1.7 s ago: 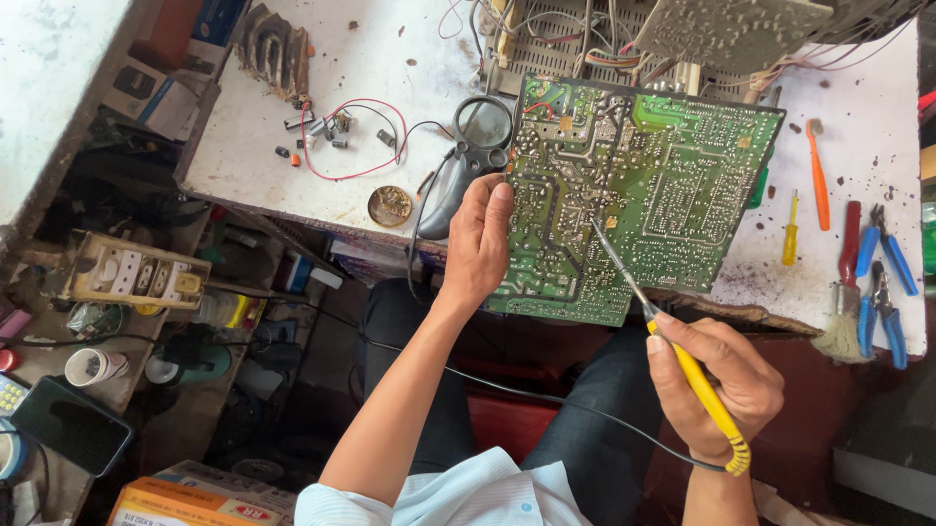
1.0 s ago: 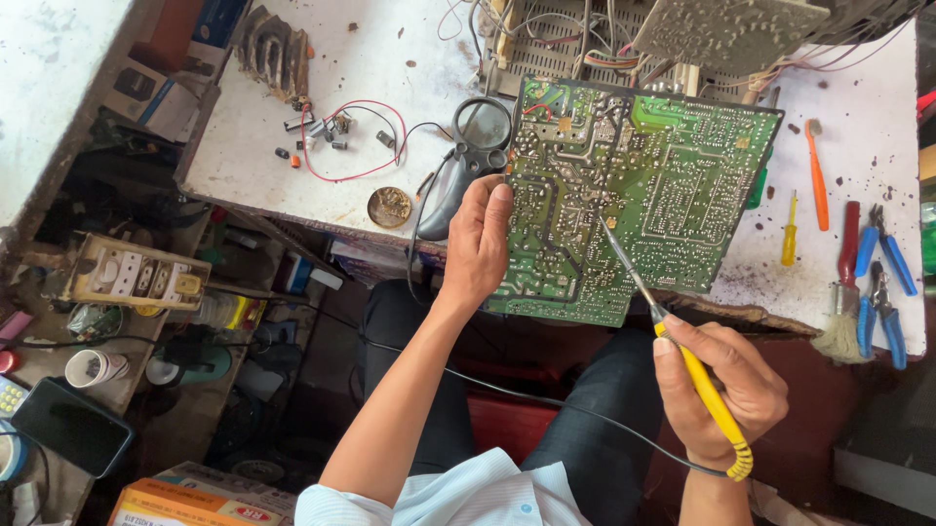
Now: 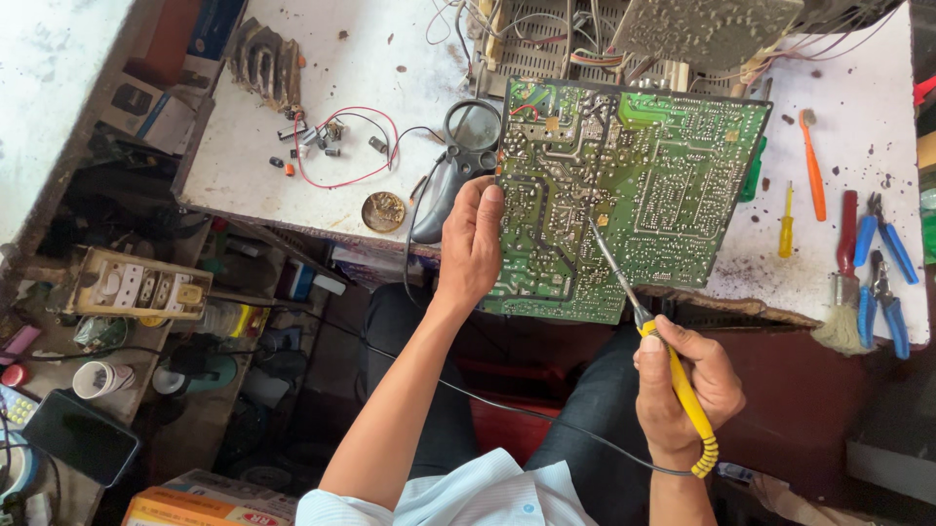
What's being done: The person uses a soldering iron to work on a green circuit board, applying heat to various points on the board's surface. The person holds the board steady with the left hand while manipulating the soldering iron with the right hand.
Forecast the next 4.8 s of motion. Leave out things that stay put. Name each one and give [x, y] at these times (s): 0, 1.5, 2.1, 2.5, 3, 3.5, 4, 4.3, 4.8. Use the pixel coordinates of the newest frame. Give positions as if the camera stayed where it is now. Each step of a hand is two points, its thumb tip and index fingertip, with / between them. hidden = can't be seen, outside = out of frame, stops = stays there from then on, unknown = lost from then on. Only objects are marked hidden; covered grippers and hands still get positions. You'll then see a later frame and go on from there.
yellow-handled soldering iron: [663, 351] [663, 349] [657, 350] [663, 350] [662, 349] [659, 349] [646, 343] [645, 336] [652, 336]
right hand: [652, 338]/[662, 322] [652, 339]/[661, 324] [645, 337]/[656, 324] [651, 336]/[659, 321] [645, 336]/[656, 320] [642, 335]/[653, 319] [632, 333]/[646, 318] [630, 323]/[644, 309] [639, 323]/[649, 309]

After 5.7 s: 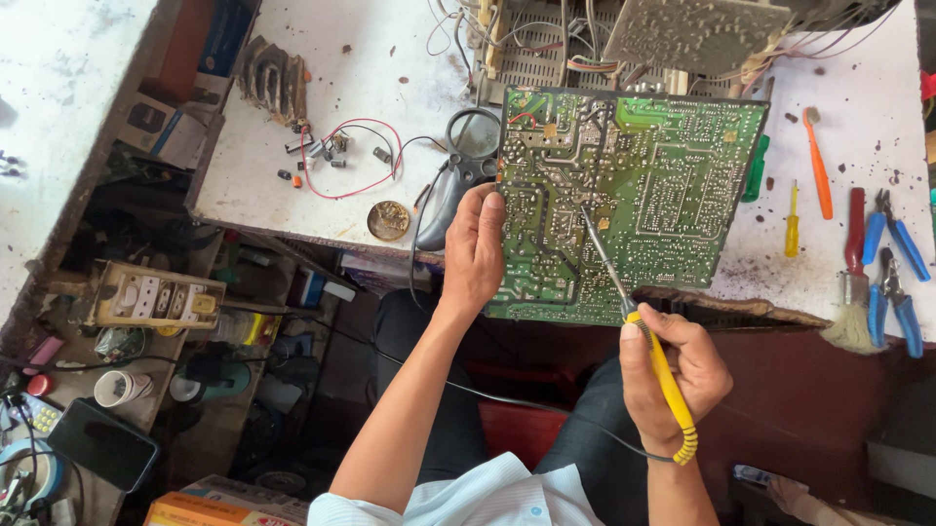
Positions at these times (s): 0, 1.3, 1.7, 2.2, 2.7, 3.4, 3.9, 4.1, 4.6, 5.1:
yellow-handled soldering iron: [648, 340] [825, 381] [814, 378] [810, 366] [818, 368] [816, 366] [814, 365] [844, 389] [663, 346] [661, 342]
green circuit board: [617, 202] [586, 196] [595, 198] [597, 201] [597, 201] [596, 201] [597, 202] [620, 205] stops
left hand: [494, 197]/[508, 188] [472, 196]/[486, 185] [486, 193]/[501, 185] [490, 194]/[505, 187] [490, 193]/[506, 185] [488, 195]/[504, 186] [491, 193]/[507, 184] [499, 196]/[512, 189] stops
right hand: [634, 327]/[646, 310] [839, 365]/[826, 367] [808, 360]/[813, 349] [802, 344]/[807, 337] [814, 344]/[820, 337] [809, 339]/[813, 333] [808, 343]/[813, 339] [845, 368]/[836, 370] [651, 331]/[660, 319] [651, 327]/[657, 313]

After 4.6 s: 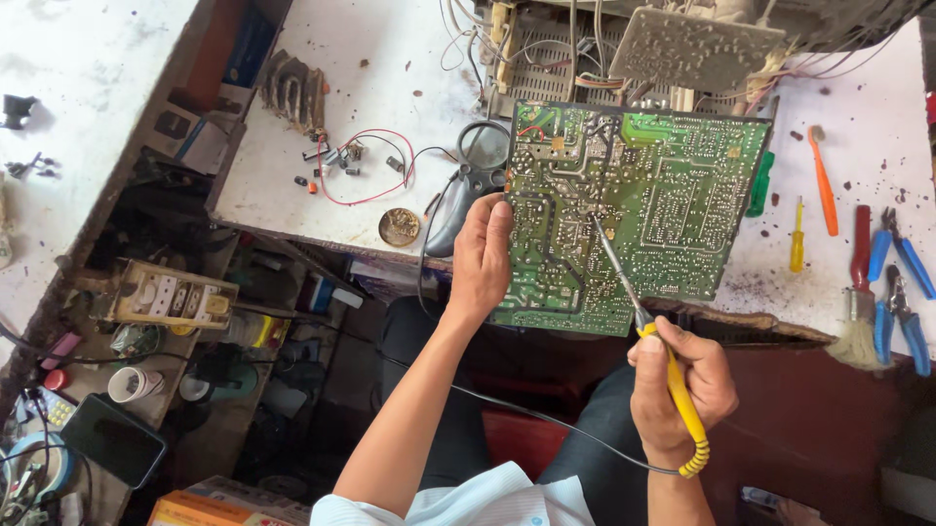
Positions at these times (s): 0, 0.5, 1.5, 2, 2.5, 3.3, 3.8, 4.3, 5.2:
yellow-handled soldering iron: [663, 354] [660, 350] [660, 353] [662, 352] [659, 353] [661, 352] [667, 354] [659, 352] [620, 354]
right hand: [651, 339]/[660, 327] [650, 335]/[658, 321] [650, 337]/[658, 323] [651, 335]/[659, 321] [651, 337]/[657, 323] [653, 335]/[659, 324] [658, 336]/[664, 325] [652, 334]/[658, 323] [609, 331]/[623, 321]

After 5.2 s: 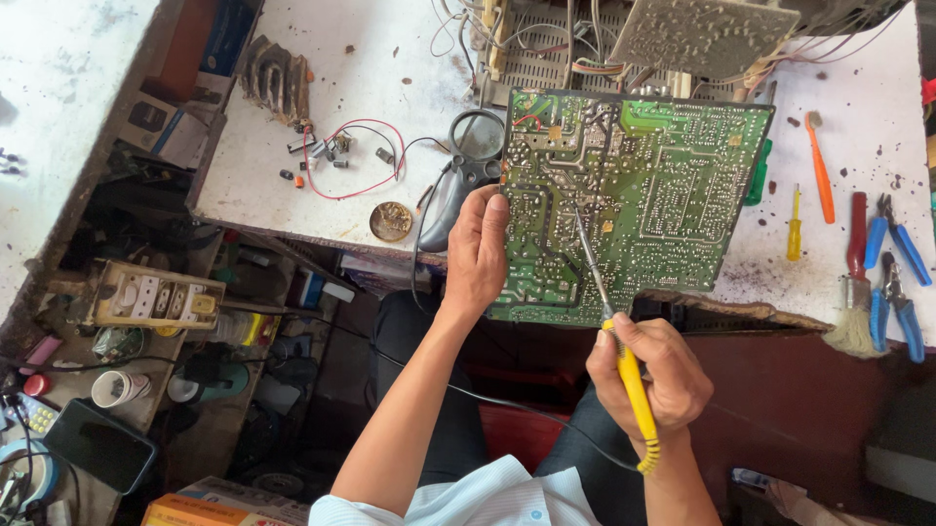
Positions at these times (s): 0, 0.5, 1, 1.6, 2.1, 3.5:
yellow-handled soldering iron: [619, 348] [616, 349] [663, 350] [675, 369] [667, 366] [651, 364]
right hand: [607, 325]/[621, 315] [602, 326]/[616, 316] [650, 335]/[664, 325] [668, 358]/[673, 340] [659, 352]/[662, 338] [641, 350]/[648, 333]

